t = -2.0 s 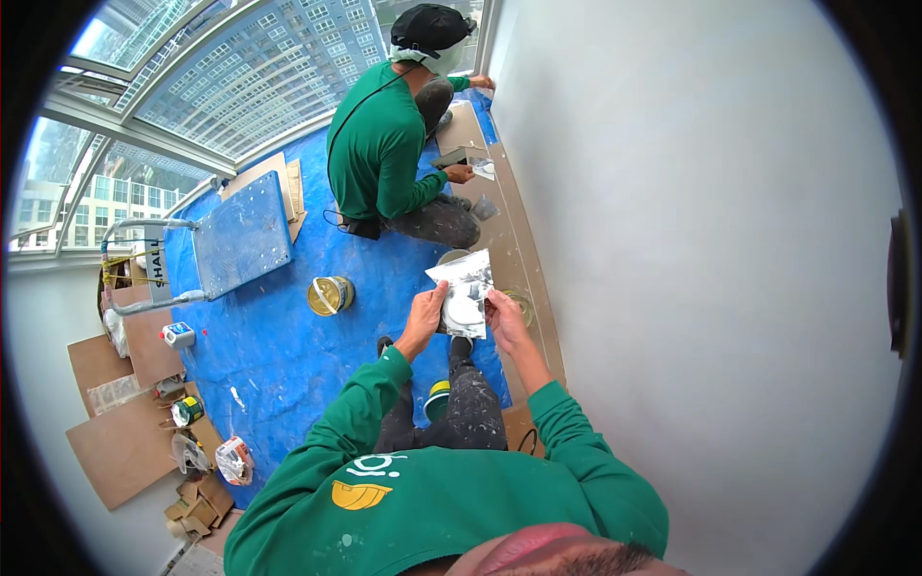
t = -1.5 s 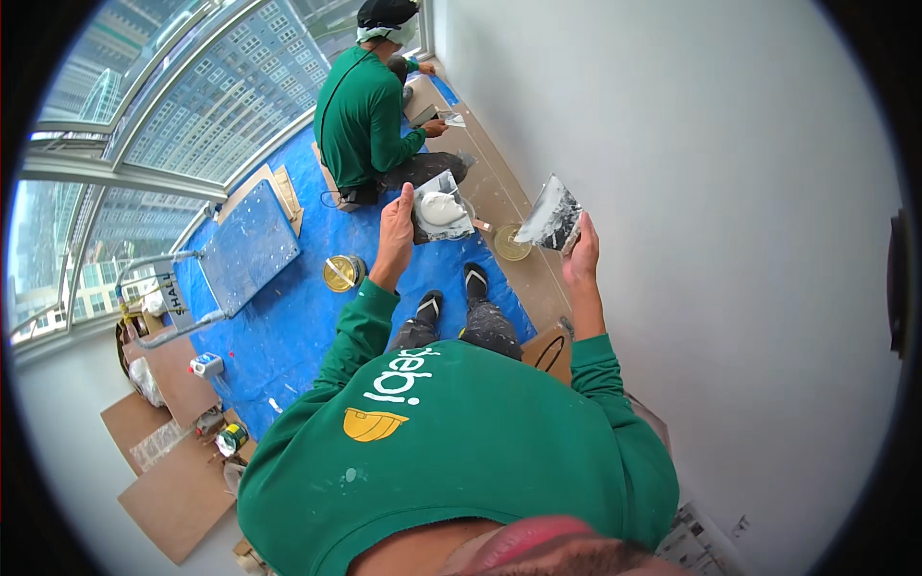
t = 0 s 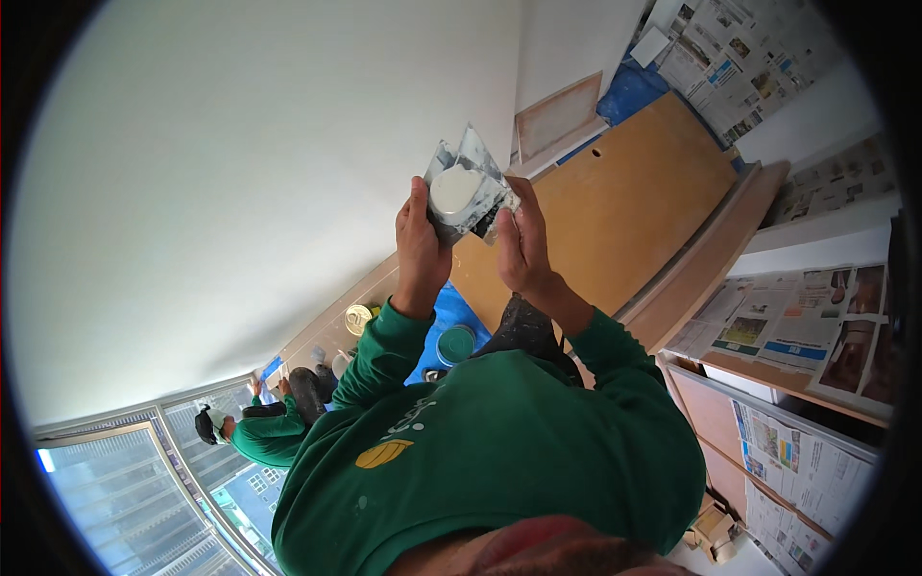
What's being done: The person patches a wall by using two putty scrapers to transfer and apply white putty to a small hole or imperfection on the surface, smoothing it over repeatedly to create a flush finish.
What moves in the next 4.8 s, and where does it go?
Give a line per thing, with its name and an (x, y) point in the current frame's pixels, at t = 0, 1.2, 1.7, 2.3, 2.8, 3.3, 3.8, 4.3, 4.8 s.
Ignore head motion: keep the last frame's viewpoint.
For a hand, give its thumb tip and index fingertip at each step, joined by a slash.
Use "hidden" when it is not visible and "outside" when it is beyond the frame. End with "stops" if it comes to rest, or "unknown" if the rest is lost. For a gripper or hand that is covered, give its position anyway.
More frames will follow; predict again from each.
metal putty scraper: (452, 190) (395, 46) outside (406, 48) (322, 81) (305, 89) (342, 131) (348, 133) (347, 137)
metal putty scraper with speckled blade: (488, 194) (459, 37) (429, 16) outside (348, 46) (364, 28) (471, 108) (471, 97) (472, 98)
left hand: (412, 181)/(448, 173) (336, 48)/(382, 41) (342, 12)/(372, 27) (373, 51)/(392, 72) (284, 84)/(321, 56) (252, 105)/(288, 79) (303, 145)/(327, 124) (310, 149)/(331, 127) (307, 155)/(330, 133)
right hand: (502, 210)/(492, 176) (480, 39)/(474, 42) (450, 8)/(450, 13) outside (378, 69)/(345, 53) (395, 36)/(359, 31) (482, 102)/(471, 95) (489, 90)/(466, 87) (488, 91)/(466, 85)

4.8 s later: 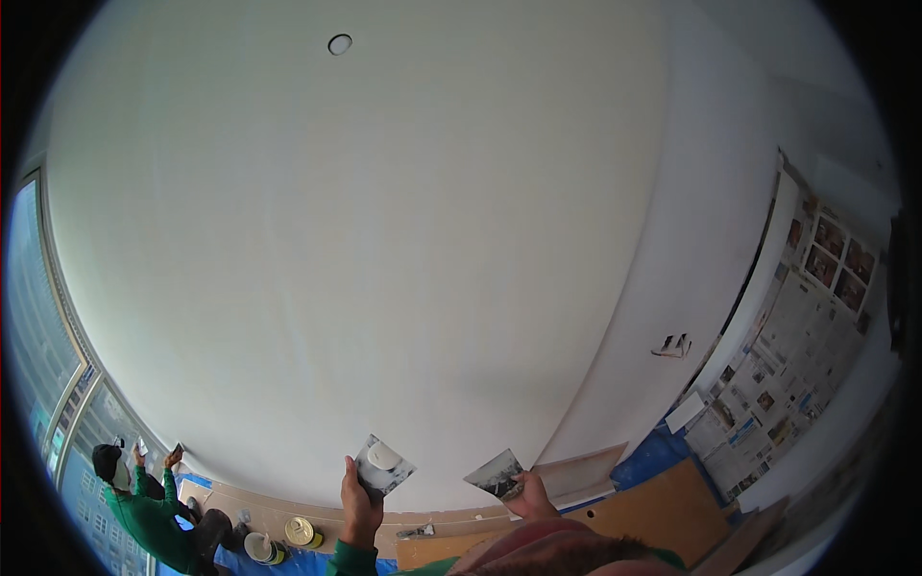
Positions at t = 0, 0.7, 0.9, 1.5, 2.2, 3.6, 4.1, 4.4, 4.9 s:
metal putty scraper: (382, 467) (376, 457) (388, 441) (412, 430) (406, 485) (388, 483) (407, 450) (417, 420) (388, 379)
metal putty scraper with speckled blade: (497, 475) (475, 439) (469, 440) (475, 387) hidden (547, 208) (512, 308) (472, 437) (522, 375)
left hand: (344, 458)/(371, 451) (334, 461)/(353, 457) (348, 465)/(371, 442) (405, 455)/(403, 433) (372, 480)/(396, 476) (346, 469)/(376, 467) (358, 433)/(396, 432) (385, 384)/(433, 395) (319, 385)/(371, 373)
right hand: (513, 476)/(499, 460) (502, 424)/(486, 422) (500, 422)/(490, 425) (510, 357)/(496, 361) outside (560, 231)/(552, 192) (514, 331)/(508, 306) (494, 452)/(471, 430) (555, 366)/(536, 352)

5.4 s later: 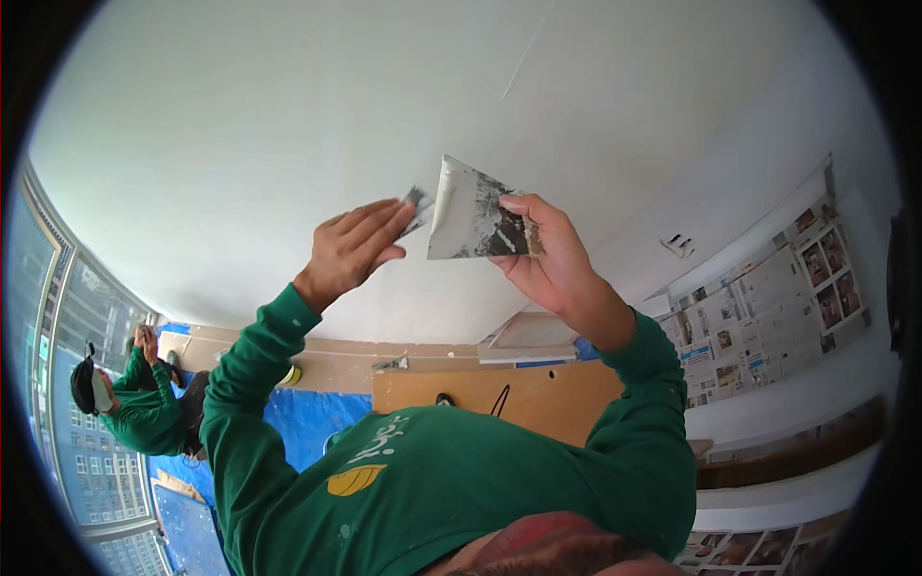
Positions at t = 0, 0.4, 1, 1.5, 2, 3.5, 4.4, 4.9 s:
metal putty scraper: (413, 210) (383, 289) (363, 316) (352, 313) (351, 317) (456, 240) (406, 214) (391, 196)
metal putty scraper with speckled blade: (478, 215) hidden hidden hidden (548, 0) (517, 219) (534, 200) (461, 197)
left hand: (410, 258)/(412, 214) (376, 308)/(376, 289) (353, 324)/(357, 316) (342, 319)/(347, 313) (338, 322)/(345, 315) (415, 195)/(457, 210) (346, 202)/(390, 198) (394, 245)/(392, 205)

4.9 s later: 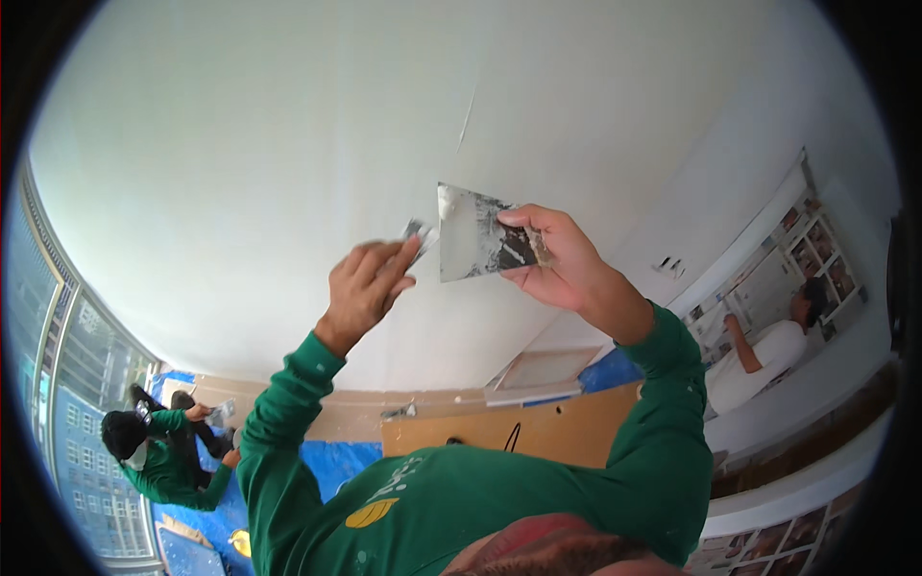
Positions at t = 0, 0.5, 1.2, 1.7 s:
metal putty scraper: (416, 238) (367, 359) (331, 375) (330, 379)
metal putty scraper with speckled blade: (486, 235) outside outside outside
left hand: (420, 284)/(418, 246) (364, 373)/(361, 356) (323, 383)/(324, 375) (322, 383)/(325, 376)

